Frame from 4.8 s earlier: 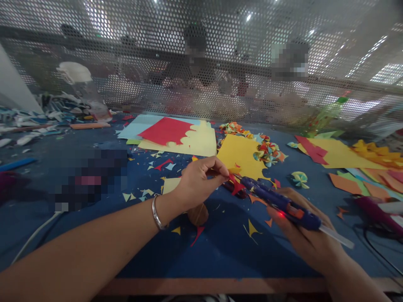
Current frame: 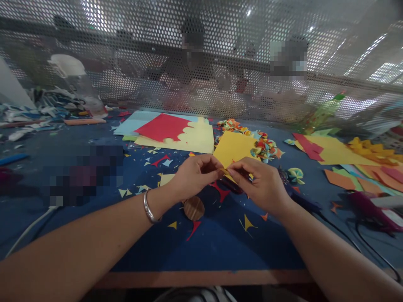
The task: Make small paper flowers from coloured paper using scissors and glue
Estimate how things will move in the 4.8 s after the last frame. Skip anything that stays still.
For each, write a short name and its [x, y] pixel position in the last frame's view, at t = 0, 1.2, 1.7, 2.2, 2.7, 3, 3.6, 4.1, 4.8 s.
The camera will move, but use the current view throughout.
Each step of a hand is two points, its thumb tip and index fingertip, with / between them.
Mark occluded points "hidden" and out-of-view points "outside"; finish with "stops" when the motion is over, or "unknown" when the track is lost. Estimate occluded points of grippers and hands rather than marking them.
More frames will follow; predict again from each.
small bright yellow paper petal: [225, 173] [222, 167] [220, 165] [223, 162] [226, 165] [228, 165] [228, 166] [228, 167] [225, 172]
left hand: [226, 173]/[222, 174] [224, 163]/[223, 160] [220, 159]/[218, 160] [220, 161]/[219, 162] [225, 165]/[223, 162] [227, 168]/[226, 163] [226, 167]/[221, 165] stops
right hand: [232, 171]/[229, 175] [229, 175]/[224, 171] [228, 176]/[220, 165] [234, 169]/[227, 162] [233, 170]/[229, 168] [237, 170]/[233, 165] [237, 172]/[232, 170] [234, 173]/[231, 172] [233, 177]/[229, 178]

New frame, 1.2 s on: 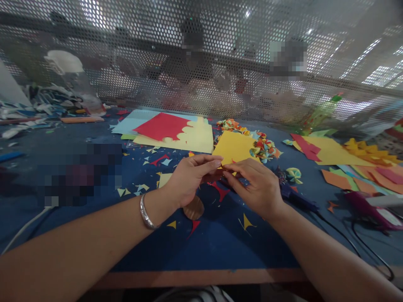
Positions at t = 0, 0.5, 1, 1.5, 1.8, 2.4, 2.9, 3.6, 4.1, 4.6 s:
left hand: [223, 162]/[223, 160] [220, 158]/[218, 159] [220, 160]/[219, 161] [225, 165]/[223, 162] [227, 167]/[226, 162] [226, 166]/[221, 164] [226, 165]/[221, 165] [226, 168]/[221, 166] [218, 166]/[213, 162] [216, 164]/[214, 159]
right hand: [228, 175]/[224, 171] [228, 175]/[220, 164] [233, 169]/[227, 161] [233, 169]/[228, 167] [237, 169]/[232, 165] [236, 172]/[231, 169] [234, 172]/[231, 172] [233, 176]/[228, 177] [231, 177]/[227, 178] [286, 194]/[286, 183]

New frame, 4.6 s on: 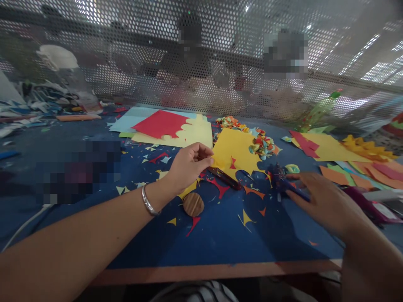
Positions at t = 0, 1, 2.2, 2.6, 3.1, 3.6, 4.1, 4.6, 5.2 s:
dark blue hot glue gun: [288, 187] [291, 180] [262, 194] stops
small bright yellow paper petal: [218, 162] [221, 171] [224, 180] stops
left hand: [215, 161]/[213, 156] [218, 171]/[214, 166] [221, 176]/[218, 174] [222, 176]/[219, 175] [221, 176]/[218, 176] stops
right hand: [284, 189]/[284, 179] [294, 188]/[292, 200] [261, 206]/[263, 207] [258, 204]/[263, 209] [258, 205]/[262, 210] [258, 204]/[261, 207] [259, 204]/[261, 207] [262, 204]/[263, 205] [263, 206]/[264, 204]

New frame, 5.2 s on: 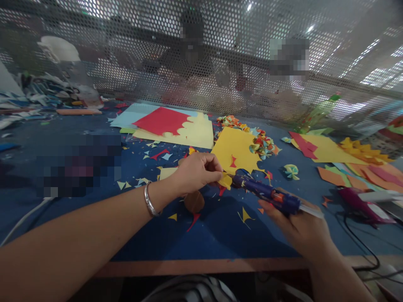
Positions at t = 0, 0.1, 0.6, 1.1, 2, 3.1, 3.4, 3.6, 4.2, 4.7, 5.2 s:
dark blue hot glue gun: [264, 192] [265, 192] [268, 192] [294, 178] hidden [290, 193] stops
small bright yellow paper petal: [225, 180] [225, 179] [227, 180] [228, 177] [225, 163] [225, 161] [224, 163] [221, 161] hidden hidden hidden
small dark snip scissors: hidden hidden hidden hidden [227, 177] [227, 177] [227, 177] [227, 177] [222, 171] [233, 165] [231, 163]
small pale yellow paper square: [166, 173] [166, 173] [166, 173] [166, 173] [166, 173] [166, 173] [166, 173] [166, 173] [166, 173] [170, 175] [180, 169]
left hand: [223, 177]/[221, 176] [223, 177]/[221, 176] [224, 178]/[223, 176] [225, 176]/[225, 174] [220, 159]/[214, 159] [226, 165]/[220, 164] [223, 166]/[218, 166] [218, 164]/[215, 164] [203, 165]/[200, 164] [174, 179]/[176, 163] [185, 174]/[181, 169]
right hand: [263, 203]/[264, 202] [263, 203]/[265, 202] [265, 203]/[265, 204] [285, 187]/[289, 187] [235, 171]/[237, 170] [231, 166]/[228, 171] [228, 167]/[227, 172] [227, 167]/[226, 172] [227, 176]/[229, 177] [232, 165]/[233, 168] [229, 161]/[230, 164]

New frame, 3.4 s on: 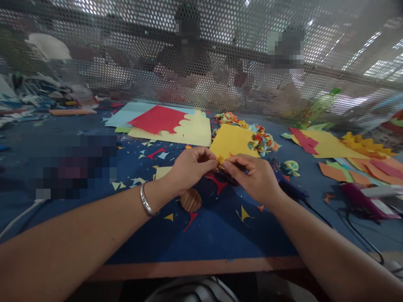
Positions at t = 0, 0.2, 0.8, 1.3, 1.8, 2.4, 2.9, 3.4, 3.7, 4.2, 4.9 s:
small dark snip scissors: [225, 174] [225, 174] [220, 169] [231, 162] [228, 160] [226, 157] [228, 170] [232, 150] [258, 141] [229, 163] [227, 166]
small pale yellow paper square: [162, 172] [162, 172] [162, 172] [167, 174] [175, 167] [206, 163] [213, 165] [210, 177] [196, 163] [205, 166] [202, 167]
left hand: [220, 164]/[215, 164] [215, 162]/[211, 162] [200, 163]/[197, 163] [170, 178]/[172, 162] [180, 173]/[176, 168] [211, 166]/[213, 157] [219, 167]/[219, 164] [220, 180]/[219, 177] [203, 165]/[202, 163] [215, 169]/[212, 161] [212, 168]/[209, 163]
right hand: [225, 165]/[224, 170] [224, 165]/[223, 170] [226, 174]/[227, 175] [230, 162]/[231, 166] [227, 158]/[228, 161] [221, 169]/[226, 167] [218, 174]/[214, 166] [230, 154]/[228, 153] [257, 141]/[250, 145] [225, 169]/[232, 173] [225, 173]/[237, 180]

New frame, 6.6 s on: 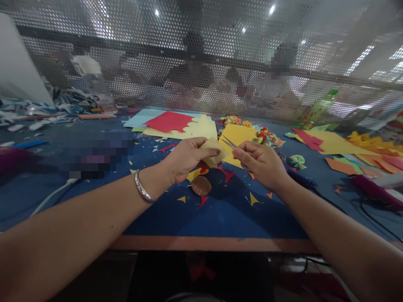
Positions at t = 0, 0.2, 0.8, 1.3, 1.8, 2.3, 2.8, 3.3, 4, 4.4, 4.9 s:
small dark snip scissors: [233, 146] [232, 146] [232, 146] [234, 144] [233, 145] [239, 143] [232, 160] [244, 141] [234, 146] [232, 150] [231, 151]
small pale yellow paper square: [213, 153] [213, 148] [212, 151] [218, 157] [217, 155] [215, 154] [216, 153] [224, 151] [215, 150] [216, 154] [215, 153]
left hand: [223, 151]/[218, 151] [222, 146]/[218, 145] [225, 148]/[220, 147] [230, 154]/[228, 158] [227, 153]/[224, 156] [224, 153]/[224, 146] [218, 158]/[222, 140] [232, 154]/[230, 147] [222, 150]/[222, 149] [222, 154]/[224, 153] [221, 154]/[223, 156]
right hand: [233, 150]/[237, 161] [232, 152]/[241, 164] [234, 151]/[242, 164] [230, 152]/[236, 159] [232, 152]/[237, 160] [234, 152]/[239, 157] [227, 168]/[227, 162] [234, 150]/[238, 152] [235, 151]/[237, 160] [230, 155]/[240, 166] [231, 156]/[240, 167]

